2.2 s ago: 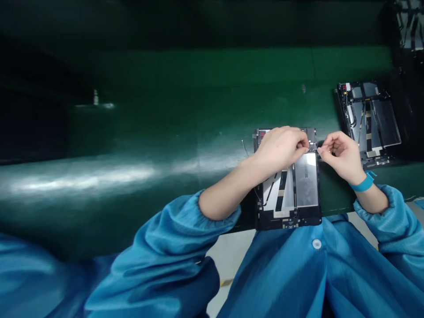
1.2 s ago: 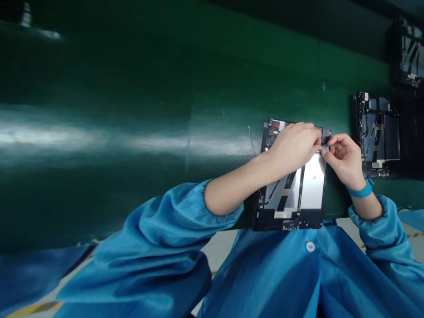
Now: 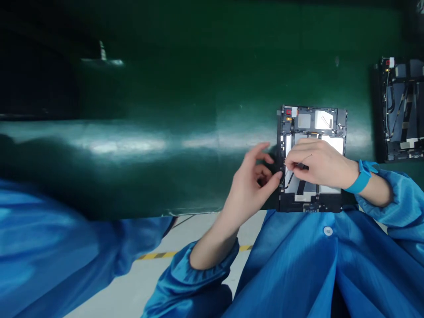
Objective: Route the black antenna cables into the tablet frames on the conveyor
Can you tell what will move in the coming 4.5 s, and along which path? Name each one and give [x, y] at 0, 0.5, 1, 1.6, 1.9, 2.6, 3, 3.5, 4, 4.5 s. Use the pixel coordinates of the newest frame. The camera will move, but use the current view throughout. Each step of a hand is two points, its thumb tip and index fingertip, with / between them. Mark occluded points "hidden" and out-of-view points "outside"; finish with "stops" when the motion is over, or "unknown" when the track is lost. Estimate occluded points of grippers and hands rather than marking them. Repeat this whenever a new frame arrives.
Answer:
left hand: [279, 173]/[269, 146] [284, 178]/[276, 156] [283, 168]/[275, 158] [284, 164]/[270, 160] [282, 160]/[271, 157] [281, 150]/[270, 155] [280, 150]/[269, 154] [280, 151]/[269, 153] [280, 151]/[268, 144] [283, 139]/[269, 130]
right hand: [294, 164]/[291, 173] [287, 152]/[283, 163] [288, 150]/[281, 160] [289, 144]/[282, 154] [289, 135]/[282, 143] [288, 136]/[282, 144] [288, 136]/[282, 144] [287, 136]/[281, 143] [289, 132]/[282, 137] [295, 126]/[286, 125]

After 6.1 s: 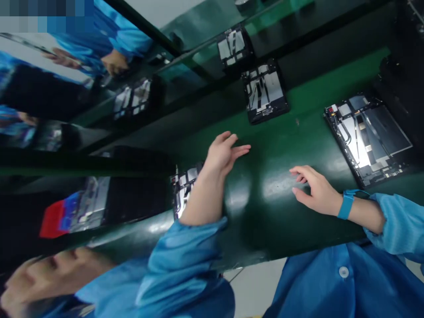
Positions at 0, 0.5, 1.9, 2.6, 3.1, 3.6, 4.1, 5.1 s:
open black tablet frame with cables: [264, 91] [270, 88] [297, 203] [290, 208] [292, 206] stops
left hand: [232, 137]/[228, 133] [246, 108]/[247, 104] [282, 200]/[286, 197] [262, 216]/[261, 219] [270, 188]/[269, 186] [272, 189]/[267, 187] [266, 181]/[268, 186] [301, 174]/[303, 173]
right hand: [295, 189]/[287, 173] [288, 189]/[281, 179] [295, 154]/[298, 147] [296, 166]/[295, 165] [303, 171]/[298, 169] [302, 173]/[301, 172] [308, 171]/[304, 171] [316, 173]/[313, 168]

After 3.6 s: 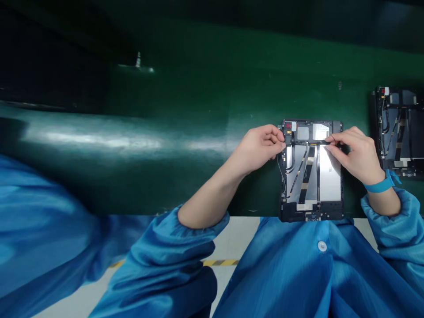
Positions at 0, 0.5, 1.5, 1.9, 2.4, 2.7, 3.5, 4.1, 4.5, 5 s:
left hand: [286, 148]/[282, 143] [283, 136]/[281, 143] [325, 145]/[324, 146] [322, 133]/[322, 135] [313, 133]/[315, 134] [297, 130]/[299, 134] [325, 142]/[325, 146] [327, 141]/[328, 147] [325, 140]/[326, 146] [332, 136]/[331, 140]
right hand: [328, 145]/[324, 144] [333, 145]/[329, 143] [343, 150]/[342, 143] [344, 148]/[346, 142] [345, 147]/[346, 142] [346, 148]/[346, 143] [347, 148]/[347, 143] [346, 148]/[347, 143] [347, 148]/[347, 143] [338, 137]/[346, 130]

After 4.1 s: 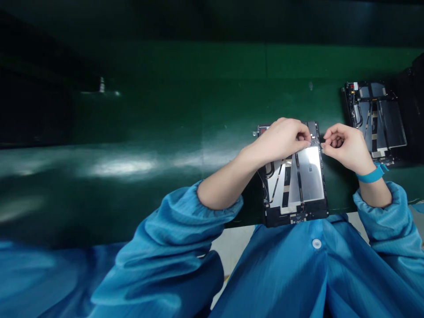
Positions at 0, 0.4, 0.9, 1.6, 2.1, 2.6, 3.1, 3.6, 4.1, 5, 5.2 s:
left hand: [305, 142]/[307, 147] [303, 140]/[306, 146] [309, 136]/[310, 140] [304, 137]/[306, 141] [304, 137]/[306, 141] [305, 136]/[308, 138] [303, 133]/[308, 125] [252, 179]/[259, 180] [256, 182]/[237, 151] [268, 182]/[259, 162] [267, 181]/[259, 161]
right hand: [325, 146]/[324, 141] [325, 145]/[325, 141] [313, 136]/[322, 128] [309, 144]/[317, 133] [310, 144]/[318, 134] [312, 142]/[320, 135] [313, 142]/[318, 135] [295, 162]/[291, 160] [275, 182]/[274, 189] [268, 164]/[264, 172] [268, 164]/[263, 172]

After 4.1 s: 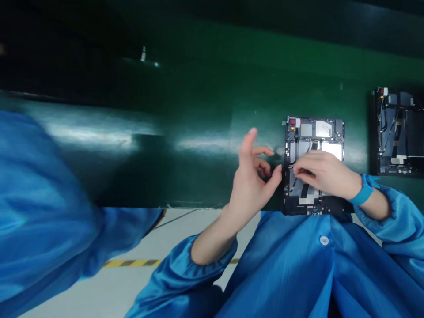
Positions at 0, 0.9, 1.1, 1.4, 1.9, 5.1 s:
open black tablet frame with cables: [400, 132] [400, 132] [400, 132] [400, 132] [400, 132] [386, 140]
left hand: [279, 170]/[269, 138] [288, 172]/[282, 152] [288, 171]/[282, 151] [287, 168]/[282, 151] [286, 158]/[281, 144] [373, 128]/[360, 125]
right hand: [295, 173]/[294, 179] [291, 155]/[286, 162] [291, 155]/[285, 161] [293, 146]/[286, 153] [293, 140]/[286, 145] unknown

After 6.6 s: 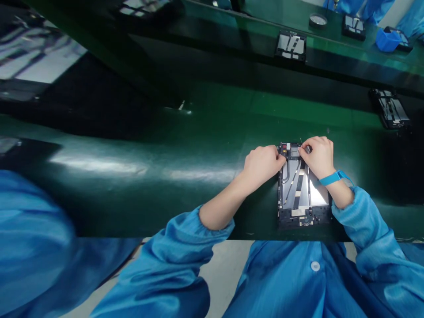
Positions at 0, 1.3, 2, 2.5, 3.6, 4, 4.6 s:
left hand: [278, 156]/[276, 161] [279, 168]/[276, 159] [281, 166]/[276, 159] [278, 157]/[277, 162] [292, 170]/[291, 162] [290, 170]/[293, 163] [311, 159]/[311, 161]
right hand: [302, 147]/[301, 151] [301, 172]/[299, 176] [304, 174]/[301, 176] [307, 175]/[303, 177] [316, 164]/[320, 162] [320, 161]/[323, 159] [321, 161]/[325, 159]

